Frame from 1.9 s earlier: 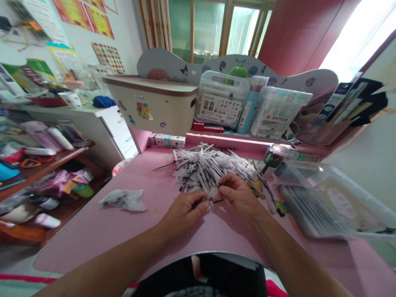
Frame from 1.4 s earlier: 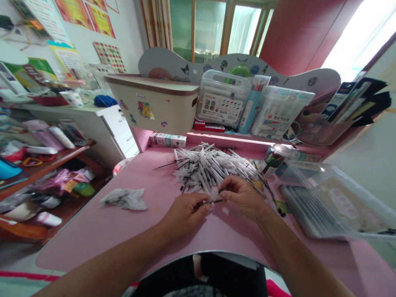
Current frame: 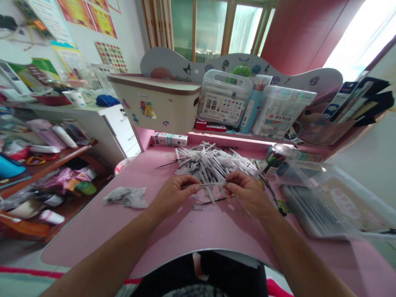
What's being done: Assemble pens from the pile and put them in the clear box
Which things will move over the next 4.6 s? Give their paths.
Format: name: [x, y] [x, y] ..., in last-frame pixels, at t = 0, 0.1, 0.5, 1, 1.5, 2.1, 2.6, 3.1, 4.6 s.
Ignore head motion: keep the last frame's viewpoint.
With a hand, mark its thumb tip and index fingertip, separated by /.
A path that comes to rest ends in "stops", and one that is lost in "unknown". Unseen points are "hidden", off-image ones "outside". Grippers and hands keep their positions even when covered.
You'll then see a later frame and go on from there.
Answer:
translucent pen barrel: [212, 185] [212, 185] [212, 186] [212, 186] [213, 187] [213, 187] [213, 188] [185, 174] [196, 180]
left hand: [201, 187]/[202, 188] [201, 189]/[203, 189] [201, 190]/[204, 191] [201, 190]/[204, 189] [201, 191]/[204, 190] [200, 191]/[205, 189] [201, 190]/[204, 189] [194, 181]/[194, 179] [196, 175]/[192, 176]
right hand: [225, 185]/[227, 182] [225, 183]/[228, 185] [226, 182]/[226, 185] [227, 181]/[228, 187] [227, 181]/[230, 190] [227, 181]/[231, 194] [227, 178]/[232, 199] [210, 198]/[209, 203] [218, 187]/[223, 188]

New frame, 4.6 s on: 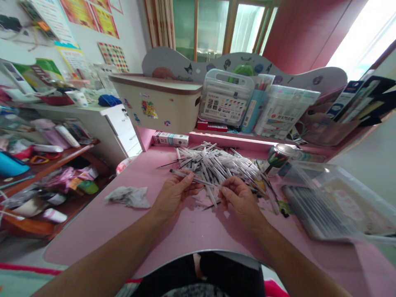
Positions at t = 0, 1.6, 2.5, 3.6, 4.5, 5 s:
translucent pen barrel: [197, 180] [210, 207] [348, 177] hidden hidden hidden
left hand: [197, 175]/[193, 176] [215, 201]/[212, 201] [210, 196]/[212, 195] [211, 200]/[213, 198] stops
right hand: [219, 188]/[224, 188] [214, 193]/[210, 181] [343, 159]/[344, 159] unknown

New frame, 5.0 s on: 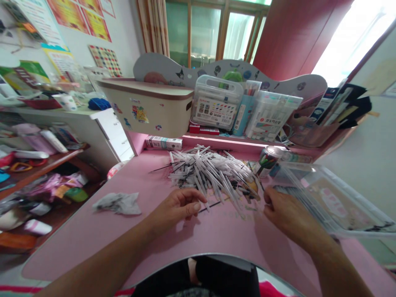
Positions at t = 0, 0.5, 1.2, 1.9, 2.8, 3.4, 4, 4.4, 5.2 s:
translucent pen barrel: [204, 198] [198, 198] [195, 206] [197, 206] [190, 187] [204, 199] [191, 188] stops
thin black ink refill: hidden hidden hidden [258, 164] [216, 189] [209, 203] hidden hidden hidden
left hand: [203, 205]/[205, 203] [204, 197]/[203, 201] [202, 194]/[199, 202] [203, 197]/[203, 199] [185, 183]/[185, 184] [189, 186]/[190, 186] [184, 183]/[186, 183] stops
right hand: [267, 205]/[264, 206] [213, 211]/[209, 211] [255, 191]/[255, 189] [250, 171]/[251, 165] [231, 187]/[229, 188] [201, 211]/[199, 189] [250, 186]/[244, 188] [278, 213]/[269, 211] [246, 193]/[242, 193]

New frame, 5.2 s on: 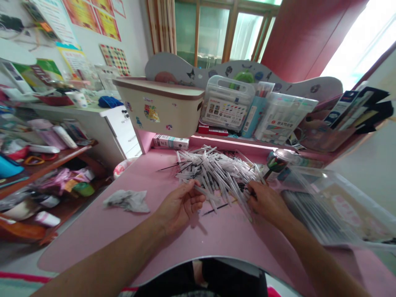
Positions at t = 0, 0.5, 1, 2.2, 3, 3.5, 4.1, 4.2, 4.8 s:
translucent pen barrel: [200, 191] [202, 189] [207, 187] stops
right hand: [254, 196]/[250, 196] [251, 186]/[251, 186] [228, 194]/[229, 190] [225, 195]/[226, 192] [228, 195]/[225, 195] [229, 191]/[228, 202] [230, 190]/[229, 201] [228, 195]/[227, 197] [228, 194]/[229, 203]

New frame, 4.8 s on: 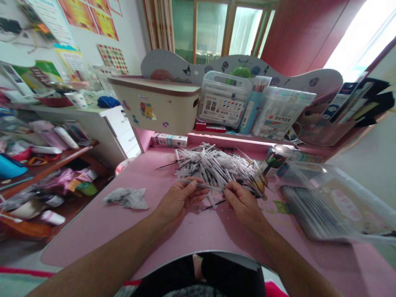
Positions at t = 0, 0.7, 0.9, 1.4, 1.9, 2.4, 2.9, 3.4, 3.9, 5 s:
translucent pen barrel: [204, 186] [186, 193] [182, 197] [179, 187] [192, 205] [198, 201] [200, 199] [200, 200] [209, 198] [350, 162]
left hand: [198, 183]/[200, 181] [185, 176]/[190, 176] [184, 175]/[189, 178] [179, 174]/[186, 174] [205, 190]/[209, 190] [213, 201]/[216, 202] [210, 207]/[216, 198] [208, 208]/[217, 200] [211, 205]/[218, 198] [201, 186]/[200, 182]
right hand: [225, 190]/[226, 199] [219, 192]/[214, 193] [216, 194]/[211, 194] [217, 196]/[212, 193] [226, 187]/[222, 186] [224, 186]/[221, 186] [218, 195]/[218, 196] [217, 194]/[219, 198] [219, 191]/[220, 193] [336, 161]/[371, 123]

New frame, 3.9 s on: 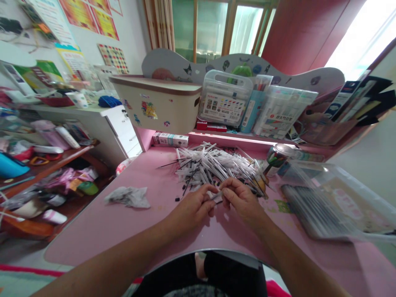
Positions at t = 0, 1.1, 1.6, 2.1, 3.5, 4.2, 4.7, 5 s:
translucent pen barrel: [210, 197] [352, 161] hidden hidden hidden hidden hidden hidden
translucent pen barrel: hidden [209, 192] [209, 192] [209, 192] [198, 187] [185, 190] [200, 203] [201, 204]
thin black ink refill: [212, 205] [212, 205] [212, 205] [212, 205] hidden [208, 206] [219, 183] [217, 185]
left hand: [213, 204]/[219, 197] [202, 185]/[202, 181] [203, 189]/[204, 186] [203, 190]/[204, 187] [204, 182]/[201, 175] [195, 173]/[198, 173] [208, 190]/[212, 187] [210, 194]/[212, 190]
right hand: [221, 190]/[221, 192] [338, 159]/[373, 122] unknown

